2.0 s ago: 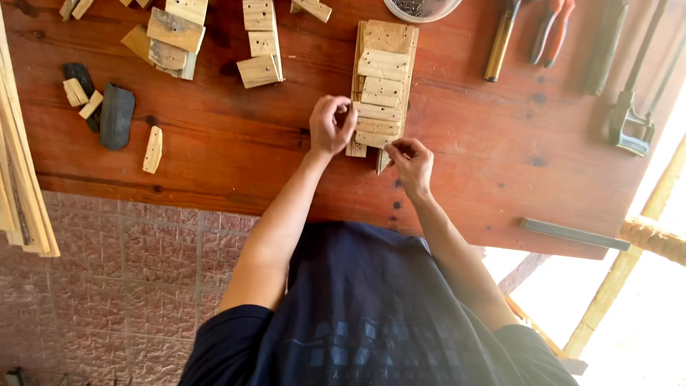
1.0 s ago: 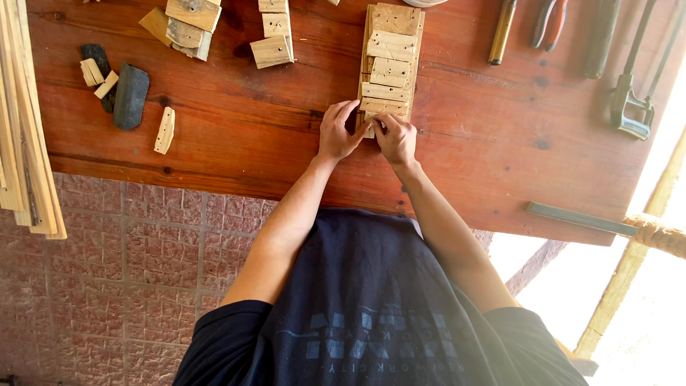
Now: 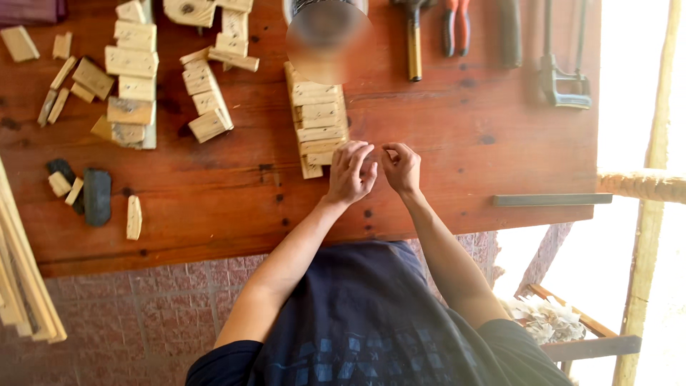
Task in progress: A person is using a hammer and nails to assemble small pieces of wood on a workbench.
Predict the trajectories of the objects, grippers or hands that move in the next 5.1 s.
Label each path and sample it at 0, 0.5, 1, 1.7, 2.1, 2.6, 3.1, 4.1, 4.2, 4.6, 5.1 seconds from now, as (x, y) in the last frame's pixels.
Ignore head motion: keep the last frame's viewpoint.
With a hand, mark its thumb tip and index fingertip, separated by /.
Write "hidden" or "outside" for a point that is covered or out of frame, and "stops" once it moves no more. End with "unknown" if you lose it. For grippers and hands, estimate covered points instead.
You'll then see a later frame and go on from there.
ball-peen hammer with yellow handle: (414, 32) (414, 32) (408, 21) (403, 123) (343, 176) (335, 180) (335, 176) (336, 170) (334, 173) (335, 171) (326, 178)
left hand: (375, 168)/(372, 148) (408, 129)/(400, 111) (409, 124)/(397, 110) (358, 188)/(359, 186) (314, 175)/(308, 170) (313, 164)/(313, 165) (314, 164)/(312, 164) (311, 169)/(304, 162) stops
right hand: (383, 154)/(381, 148) (417, 111)/(418, 104) (393, 54)/(412, 46) (395, 154)/(401, 159) (350, 205)/(351, 206) (346, 207)/(350, 205) (346, 201)/(350, 199) (344, 200)/(342, 197) stops

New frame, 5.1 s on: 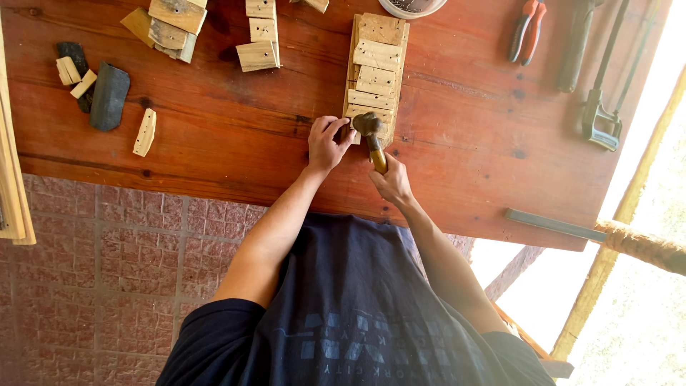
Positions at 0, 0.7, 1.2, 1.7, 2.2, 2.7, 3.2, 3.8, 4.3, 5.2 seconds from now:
ball-peen hammer with yellow handle: (373, 143) (400, 135) (417, 143) (405, 148) (463, 110) (487, 30) (486, 2) (486, 16) stops
small tapered wood slat with holes: (145, 132) (145, 132) (145, 132) (145, 132) (145, 132) (145, 132) (145, 132) (145, 132) (145, 132) (186, 110)
left hand: (354, 130)/(348, 120) (361, 125)/(348, 122) (372, 124)/(340, 102) (370, 123)/(346, 104) (441, 134)/(450, 114) (449, 121)/(445, 105) (447, 120)/(443, 107) (432, 139)/(432, 134) (197, 175)/(191, 174) (167, 132)/(159, 120)
right hand: (374, 173)/(377, 171) (391, 169)/(390, 167) (407, 176)/(407, 173) (397, 182)/(396, 178) (451, 135)/(457, 117) (474, 57)/(491, 41) (470, 35)/(493, 14) (420, 108)/(422, 98) (284, 133)/(280, 128) (212, 110)/(203, 90)

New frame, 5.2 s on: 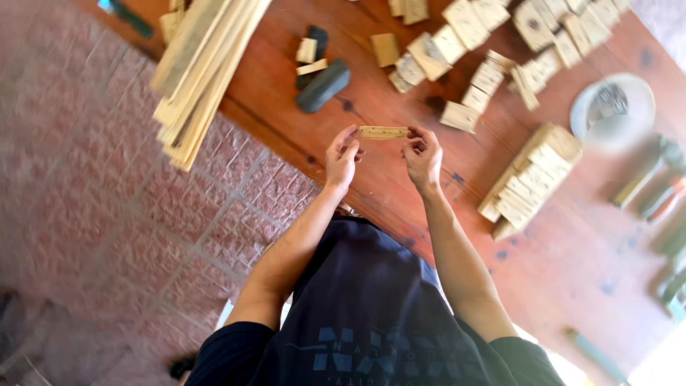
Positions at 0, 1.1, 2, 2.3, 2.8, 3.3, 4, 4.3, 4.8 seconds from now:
small tapered wood slat with holes: (383, 132) (504, 219) stops
left hand: (355, 140)/(352, 126) (496, 209)/(496, 201) (504, 187)/(504, 181) (530, 163)/(527, 155) (542, 157)/(534, 143) (542, 161)/(535, 150) stops
right hand: (406, 144)/(410, 126) (512, 234)/(519, 229) (535, 231)/(532, 228) (564, 214)/(561, 209) (615, 130)/(617, 124) (596, 113)/(588, 102) (586, 117)/(581, 114) (585, 117)/(583, 117) (619, 154)/(630, 141)

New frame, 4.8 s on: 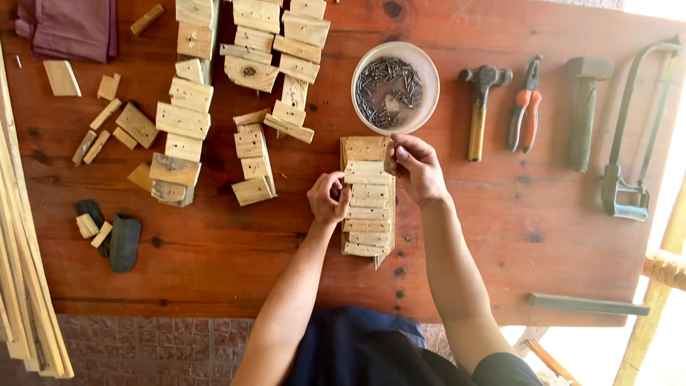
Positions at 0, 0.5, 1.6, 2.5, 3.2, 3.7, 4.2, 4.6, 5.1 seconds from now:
ball-peen hammer with yellow handle: (480, 108) (480, 108) (480, 108) (480, 108) (480, 108) (461, 99) (463, 101) (442, 216) (420, 257)
small metal nail: (392, 149) (405, 221) (385, 257) (382, 259) hidden hidden hidden hidden (383, 253)
left hand: (351, 189)/(346, 177) (349, 187)/(345, 175) (369, 279)/(382, 266) (371, 280)/(381, 267) (387, 260)/(385, 239) (382, 253)/(383, 229) (381, 250)/(382, 226) (390, 262)/(389, 250) (381, 259)/(382, 257)
right hand: (397, 150)/(395, 135) (410, 229)/(407, 218) (387, 257)/(388, 255) (383, 259)/(382, 258) (432, 222)/(433, 215) (478, 131)/(484, 124) (481, 135)/(484, 133) (438, 249)/(442, 248) (409, 299)/(414, 296)

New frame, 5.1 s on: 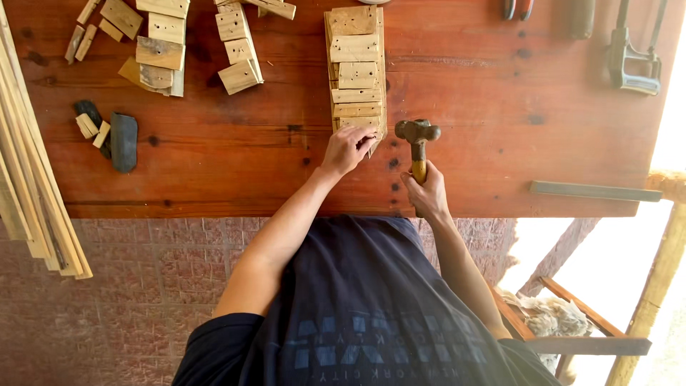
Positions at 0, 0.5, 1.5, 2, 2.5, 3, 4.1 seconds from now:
ball-peen hammer with yellow handle: (418, 152) (407, 161) (396, 155) stops
right hand: (404, 176)/(409, 174) (398, 181)/(407, 182) (394, 181)/(399, 179) (394, 181)/(397, 179) (389, 181)/(394, 179) (396, 179)/(400, 176) (390, 183)/(394, 180)

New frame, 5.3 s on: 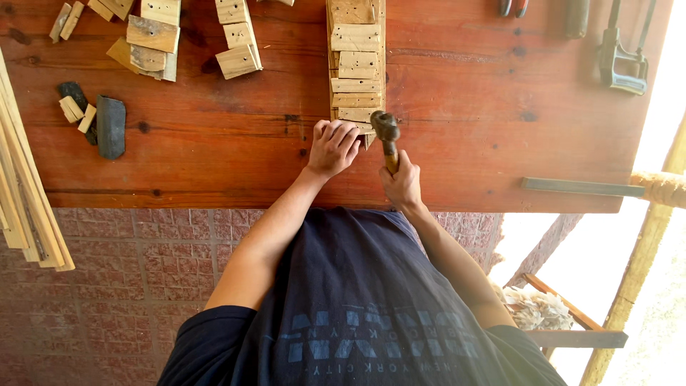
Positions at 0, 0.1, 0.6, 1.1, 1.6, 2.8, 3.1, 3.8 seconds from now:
ball-peen hammer with yellow handle: (389, 145) (395, 143) (422, 144) (406, 133) (400, 145) (395, 146) (401, 145) (417, 142)
left hand: (360, 140)/(361, 129) (363, 138)/(361, 130) (376, 126)/(373, 129) (374, 126)/(375, 128) (372, 127)/(371, 132) (367, 129)/(368, 133) (366, 130)/(364, 130) (373, 140)/(367, 133)
right hand: (385, 171)/(390, 166) (388, 169)/(394, 164) (413, 162)/(418, 159) (406, 156)/(412, 156) (398, 170)/(406, 165) (396, 171)/(405, 167) (397, 169)/(406, 164) (412, 166)/(419, 162)

